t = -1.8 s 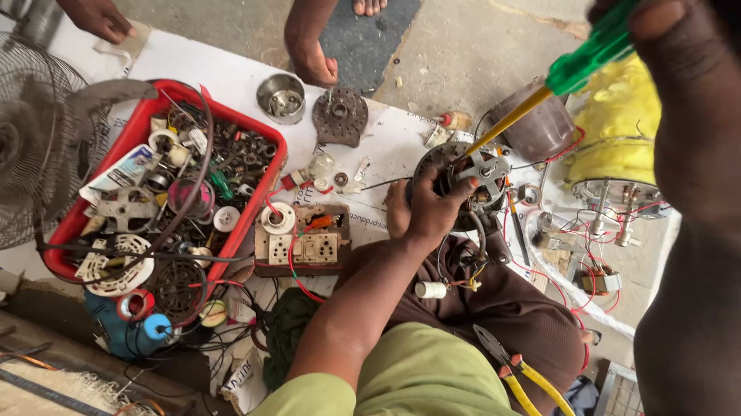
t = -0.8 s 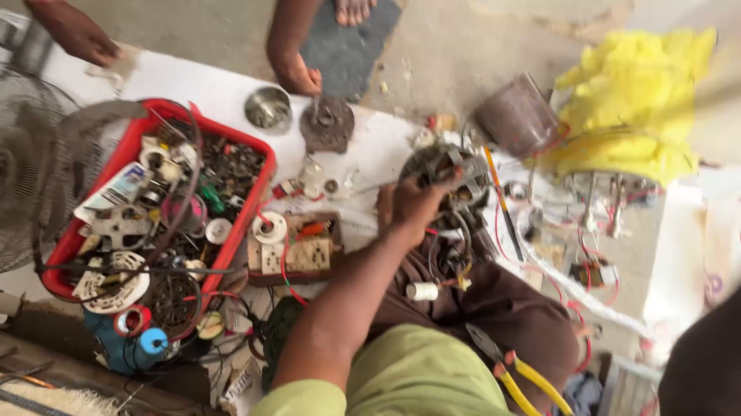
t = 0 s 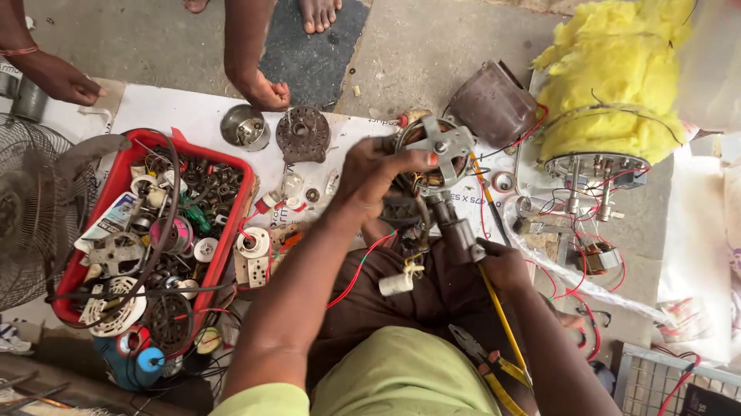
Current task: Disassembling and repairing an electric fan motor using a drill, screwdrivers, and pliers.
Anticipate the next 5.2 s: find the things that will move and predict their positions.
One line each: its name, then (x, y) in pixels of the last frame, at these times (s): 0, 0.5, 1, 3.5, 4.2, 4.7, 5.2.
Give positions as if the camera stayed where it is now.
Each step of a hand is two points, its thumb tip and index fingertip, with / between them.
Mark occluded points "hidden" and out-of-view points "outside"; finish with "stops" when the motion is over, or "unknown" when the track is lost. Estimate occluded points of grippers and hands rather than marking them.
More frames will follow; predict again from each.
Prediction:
green-handled screwdriver with yellow shaft: (498, 306) (504, 210) (464, 215) (378, 264) stops
electric fan motor: (433, 156) (450, 170) (430, 186) (465, 150) stops
white plug with black cord: hidden hidden hidden (194, 350) (241, 314) (222, 315) (219, 230)
left hand: (427, 159)/(427, 151) (462, 176)/(441, 148) (466, 206)/(443, 145) (309, 382)/(321, 373) (242, 312)/(237, 321) (238, 325)/(222, 337) (234, 249)/(234, 245)
right hand: (476, 251)/(477, 248) (485, 203)/(486, 200) (444, 227)/(451, 223) unknown

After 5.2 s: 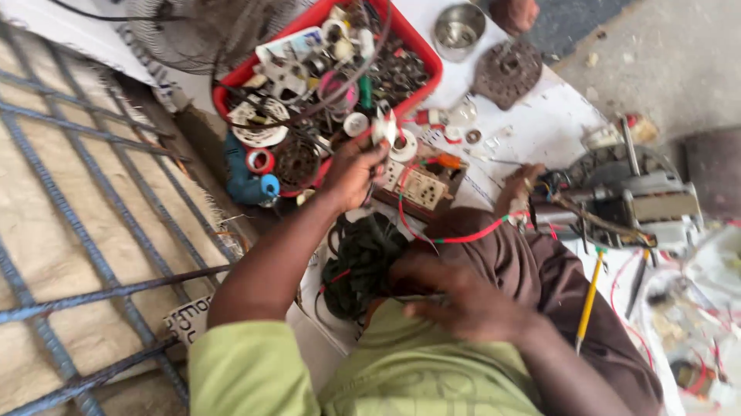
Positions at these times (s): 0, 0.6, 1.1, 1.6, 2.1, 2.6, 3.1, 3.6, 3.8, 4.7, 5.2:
blue electric drill: (243, 177) (243, 177) (243, 177) (243, 177) (289, 164) (442, 199) outside outside outside outside outside
white plug with black cord: (383, 129) (388, 180) (400, 163) (412, 184) stops
left hand: (383, 154)/(384, 150) (390, 176)/(379, 183) (394, 157)/(375, 167) (247, 186)/(255, 186) (273, 141)/(281, 137) (325, 162)/(332, 147) (641, 355)/(699, 312) outside outside outside outside
right hand: (406, 330)/(388, 294) (546, 322)/(539, 290) (576, 336)/(571, 303) (637, 343)/(633, 313) unknown

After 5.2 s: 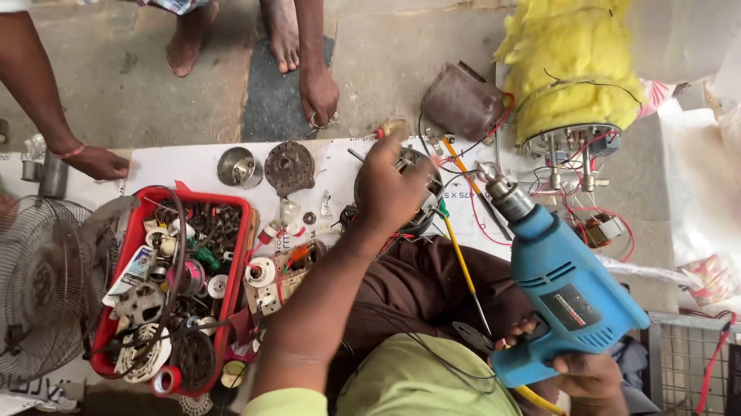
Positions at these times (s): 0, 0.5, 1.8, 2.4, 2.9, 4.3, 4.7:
blue electric drill: (565, 289) (522, 283) (513, 290) (514, 289) (513, 289) (507, 286) (500, 283)
left hand: (438, 158)/(406, 125) (434, 197)/(402, 155) (433, 207)/(404, 156) stops
right hand: (562, 363)/(530, 319) (525, 360)/(508, 310) (509, 366)/(503, 316) (512, 369)/(501, 323) (510, 366)/(501, 319) (501, 357)/(498, 319) (497, 357)/(485, 294)

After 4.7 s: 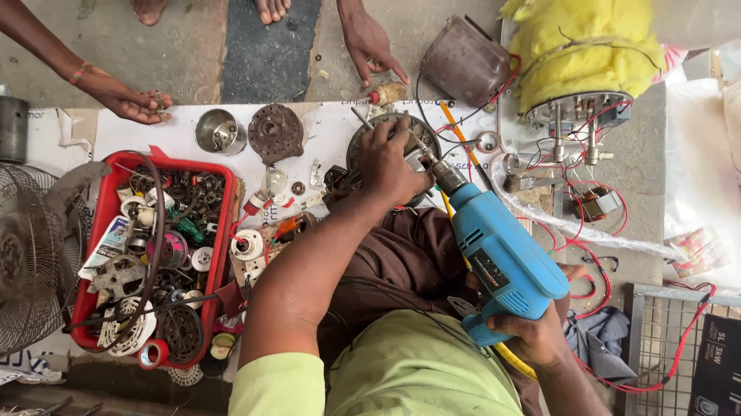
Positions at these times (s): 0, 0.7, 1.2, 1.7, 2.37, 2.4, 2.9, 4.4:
electric fan motor: (405, 159) (394, 160) (399, 166) (399, 163) (399, 163) (399, 164) (396, 166) (346, 154)
blue electric drill: (502, 257) (505, 251) (488, 262) (486, 263) (490, 262) (489, 263) (485, 259) (544, 281)
left hand: (428, 177)/(405, 115) (430, 117)/(402, 123) (419, 134)/(414, 129) (421, 130)/(417, 124) (421, 132)/(418, 125) (421, 132)/(417, 125) (420, 134)/(416, 128) (332, 146)/(327, 126)
right hand: (497, 330)/(486, 268) (501, 326)/(488, 262) (472, 328)/(486, 291) (480, 335)/(481, 305) (483, 333)/(483, 301) (483, 333)/(484, 302) (484, 326)/(487, 288) (540, 356)/(530, 296)

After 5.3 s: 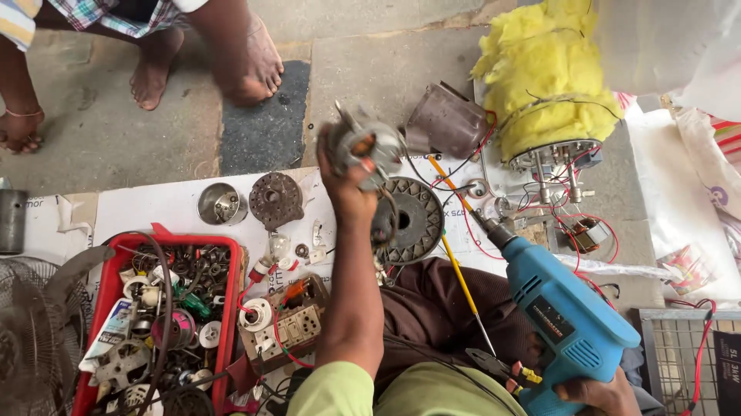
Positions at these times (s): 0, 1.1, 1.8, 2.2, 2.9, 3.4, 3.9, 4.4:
electric fan motor: (364, 153) (388, 212) (388, 210) (388, 205) stops
blue electric drill: (563, 314) (523, 287) (504, 286) (478, 297) (482, 297) (482, 294) (482, 290) (478, 284)
left hand: (365, 165)/(328, 123) (427, 219)/(366, 169) (406, 209)/(373, 170) (402, 210)/(377, 173) (400, 213)/(377, 172) (399, 217)/(374, 171) (395, 217)/(375, 172) (404, 220)/(378, 172)
right hand: (564, 391)/(550, 327) (537, 371)/(518, 312) (517, 369)/(499, 309) (490, 370)/(502, 296) (497, 367)/(503, 290) (495, 365)/(499, 289) (498, 363)/(498, 296) (499, 350)/(500, 276)

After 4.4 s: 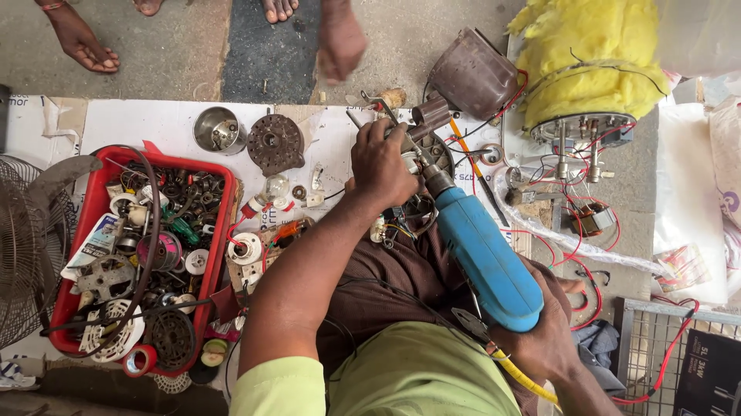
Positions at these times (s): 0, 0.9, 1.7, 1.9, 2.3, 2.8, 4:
electric fan motor: (399, 162) (394, 166) (389, 163) (392, 163) (391, 164) (387, 162) (385, 166)
blue electric drill: (486, 260) (469, 267) (477, 261) (478, 262) (474, 263) (473, 257) (541, 286)
left hand: (417, 183)/(397, 125) (415, 140)/(387, 134) (402, 142)/(386, 136) (403, 145)/(389, 137) (407, 144)/(388, 137) (407, 140)/(384, 133) (368, 126)/(363, 126)
right hand: (495, 328)/(511, 256) (475, 335)/(495, 260) (483, 328)/(496, 265) (478, 327)/(489, 270) (477, 328)/(490, 268) (484, 327)/(495, 259) (538, 347)/(540, 307)

